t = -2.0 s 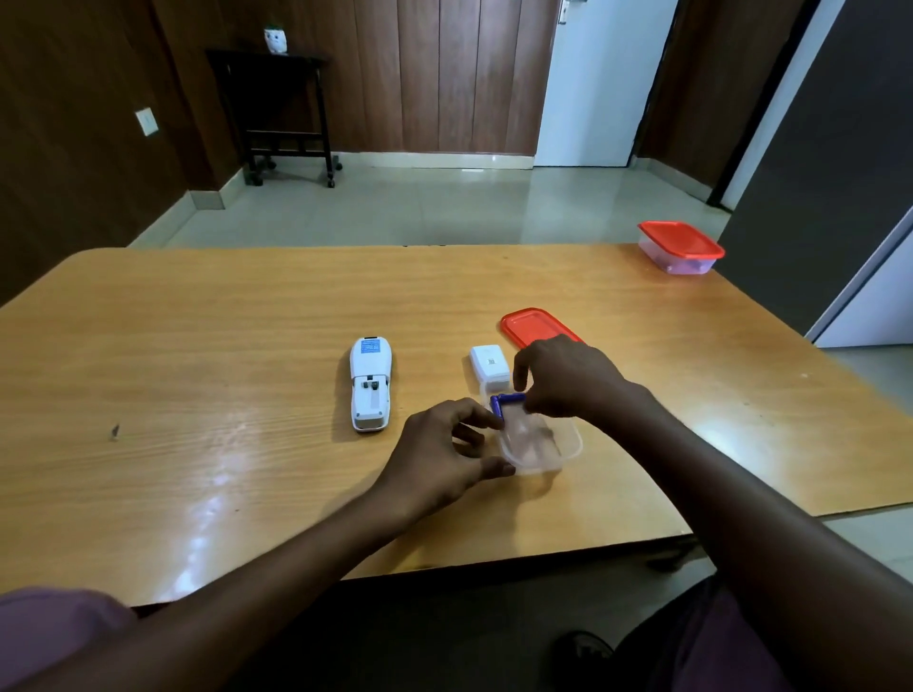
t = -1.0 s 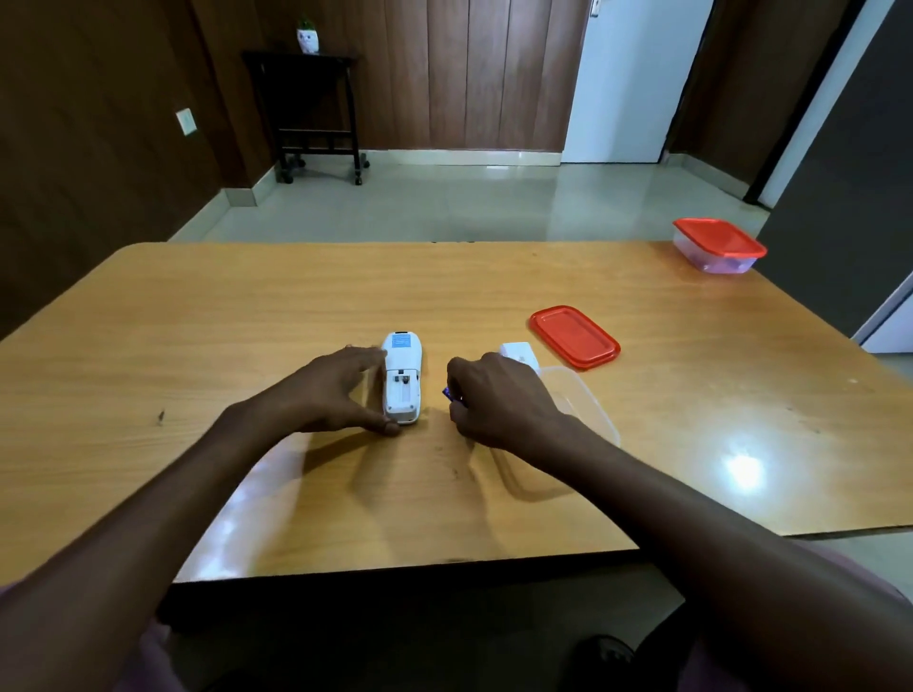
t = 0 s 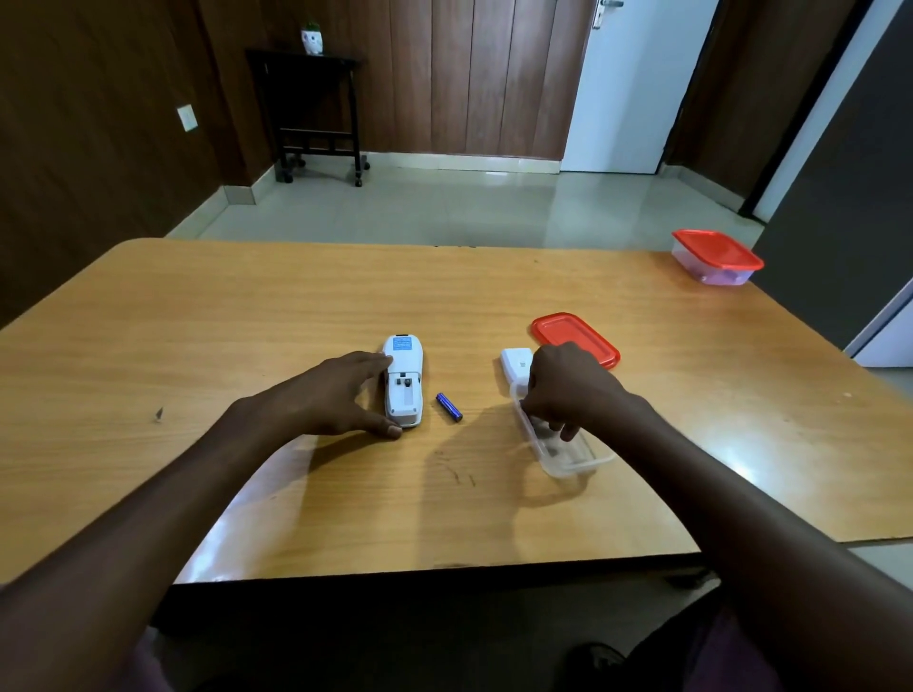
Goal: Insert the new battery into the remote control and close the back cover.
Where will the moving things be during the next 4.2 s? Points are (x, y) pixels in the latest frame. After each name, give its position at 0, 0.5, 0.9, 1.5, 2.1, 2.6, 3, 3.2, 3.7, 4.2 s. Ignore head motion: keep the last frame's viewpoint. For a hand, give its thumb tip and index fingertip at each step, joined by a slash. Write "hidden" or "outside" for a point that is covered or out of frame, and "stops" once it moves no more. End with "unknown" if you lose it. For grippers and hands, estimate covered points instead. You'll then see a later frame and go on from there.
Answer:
blue battery: (449, 407) (449, 407) (449, 407) (449, 407) hidden hidden hidden (412, 352) (403, 372) hidden
blue battery: hidden hidden (443, 381) hidden hidden (407, 392) (407, 392) (407, 392) (407, 392) hidden
left hand: (399, 431)/(387, 354) (400, 430)/(389, 353) (400, 430)/(389, 353) (401, 433)/(392, 357) (402, 432)/(391, 355) (400, 432)/(389, 355) (401, 431)/(389, 352) (401, 430)/(390, 354) (401, 433)/(390, 358) (401, 431)/(395, 371)
right hand: (550, 406)/(549, 408) (563, 399)/(555, 398) (453, 382)/(439, 362) (401, 374)/(404, 387) (408, 404)/(409, 402) (441, 398)/(429, 378) (424, 379)/(417, 374) (417, 357)/(409, 344) (414, 368)/(418, 358) (399, 384)/(418, 405)

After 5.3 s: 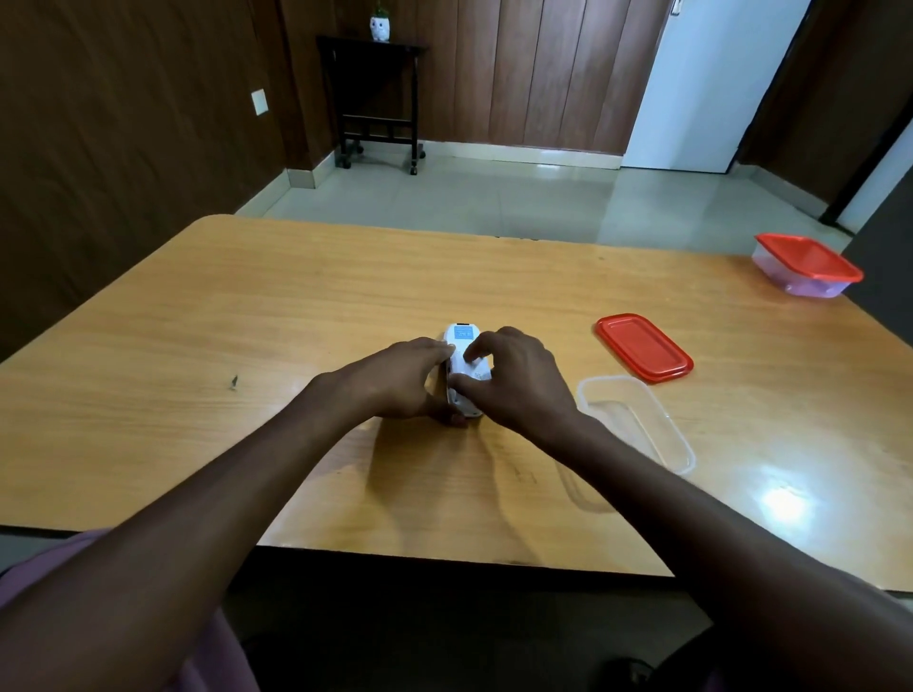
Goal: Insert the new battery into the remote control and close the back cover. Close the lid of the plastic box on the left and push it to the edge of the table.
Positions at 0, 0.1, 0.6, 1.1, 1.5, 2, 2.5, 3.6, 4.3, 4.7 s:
white remote control: (464, 368) (463, 368) (464, 369) (463, 360) (483, 339) (496, 346) (488, 344) (477, 322) (550, 295) (561, 299)
white battery cover: (472, 372) (469, 376) (466, 388) (467, 380) (484, 368) (493, 382) (484, 378) hidden hidden hidden
left hand: (466, 423)/(464, 369) (464, 421)/(463, 365) (451, 435)/(464, 369) (452, 360)/(451, 351) (468, 354)/(484, 325) (482, 365)/(501, 334) (482, 394)/(486, 356) (463, 337)/(474, 328) (487, 360)/(483, 345) (491, 379)/(483, 362)
right hand: (455, 373)/(469, 357) (447, 376)/(461, 367) (449, 408)/(459, 381) (448, 404)/(458, 362) (461, 415)/(475, 331) (471, 434)/(476, 320) (457, 433)/(470, 317) (467, 386)/(488, 319) (537, 324)/(565, 305) (557, 310)/(577, 299)

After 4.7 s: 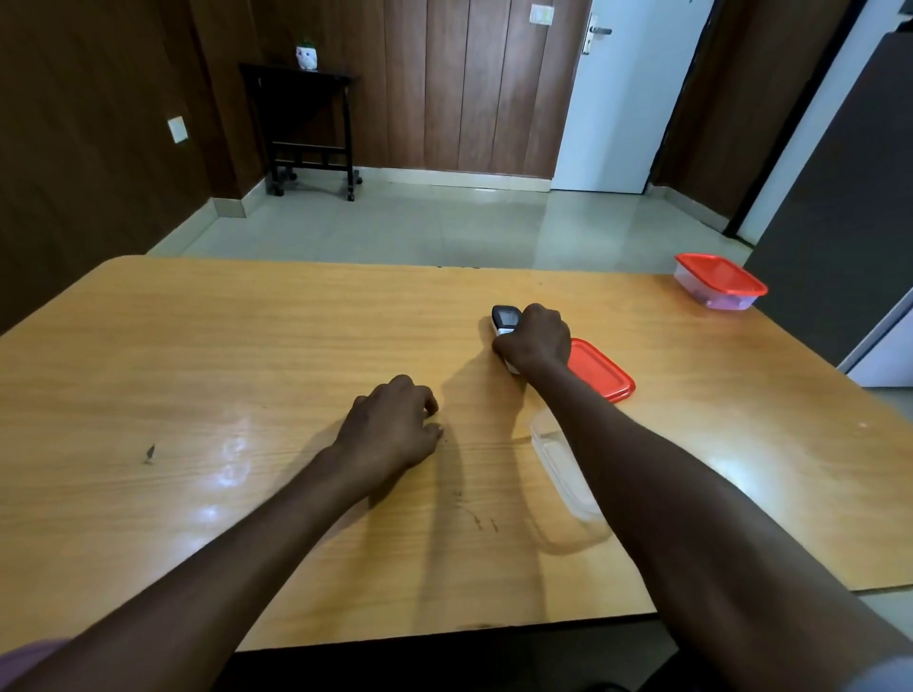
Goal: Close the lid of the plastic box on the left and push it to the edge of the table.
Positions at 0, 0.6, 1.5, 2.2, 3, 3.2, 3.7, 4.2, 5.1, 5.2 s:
clear plastic box: (576, 468) (576, 468) (576, 468) (521, 470) (501, 459) (501, 471) (496, 485) (501, 493) (487, 442) (487, 422)
red plastic lid: (595, 371) (585, 369) (539, 426) (526, 459) (507, 452) (508, 468) (504, 483) (508, 492) (495, 441) (494, 421)
left hand: (442, 421)/(433, 402) (447, 423)/(437, 405) (502, 436)/(486, 414) (494, 459)/(476, 440) (474, 455)/(456, 419) (476, 458)/(465, 423) (472, 463)/(472, 429) (484, 451)/(495, 421) (453, 394)/(441, 380) (445, 400)/(427, 385)
right hand: (503, 341)/(522, 328) (556, 374)/(596, 361) (588, 382)/(581, 410) (546, 432)/(543, 439) (530, 441)/(530, 424) (537, 411)/(534, 413) (539, 438)/(532, 429) (518, 422)/(514, 420) (519, 417)/(522, 404) (519, 412)/(526, 403)

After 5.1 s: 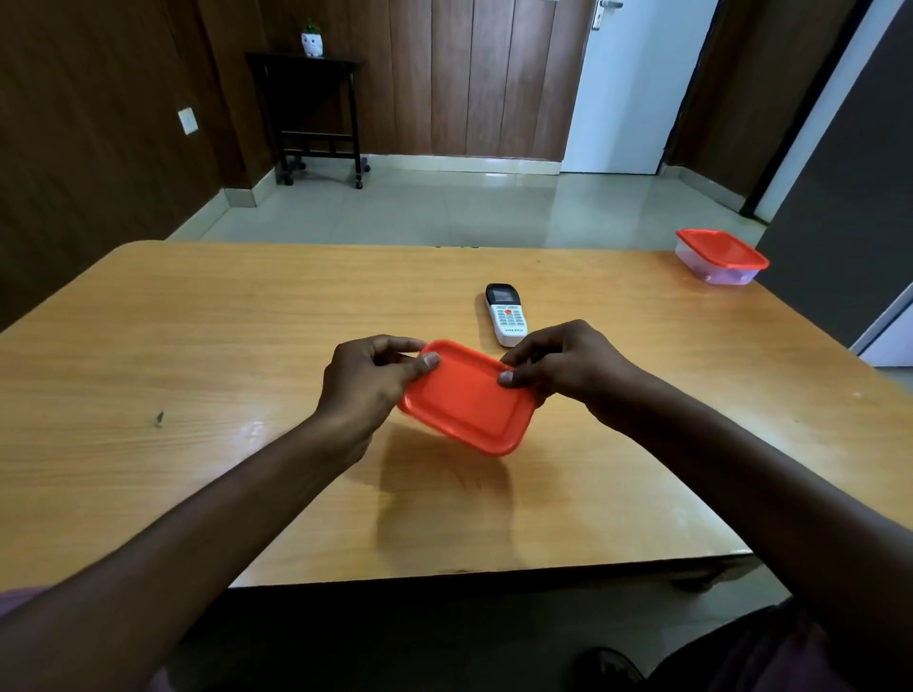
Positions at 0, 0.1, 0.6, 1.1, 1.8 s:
clear plastic box: (468, 404) (468, 386) (465, 388) (434, 396) outside
red plastic lid: (468, 397) (468, 379) (465, 380) (436, 387) outside
left hand: (438, 361)/(428, 348) (431, 366)/(415, 354) (443, 380)/(424, 358) (413, 398)/(396, 378) outside
right hand: (501, 381)/(504, 369) (502, 377)/(508, 369) (495, 357)/(502, 357) (463, 396)/(473, 350) (48, 441)/(77, 411)

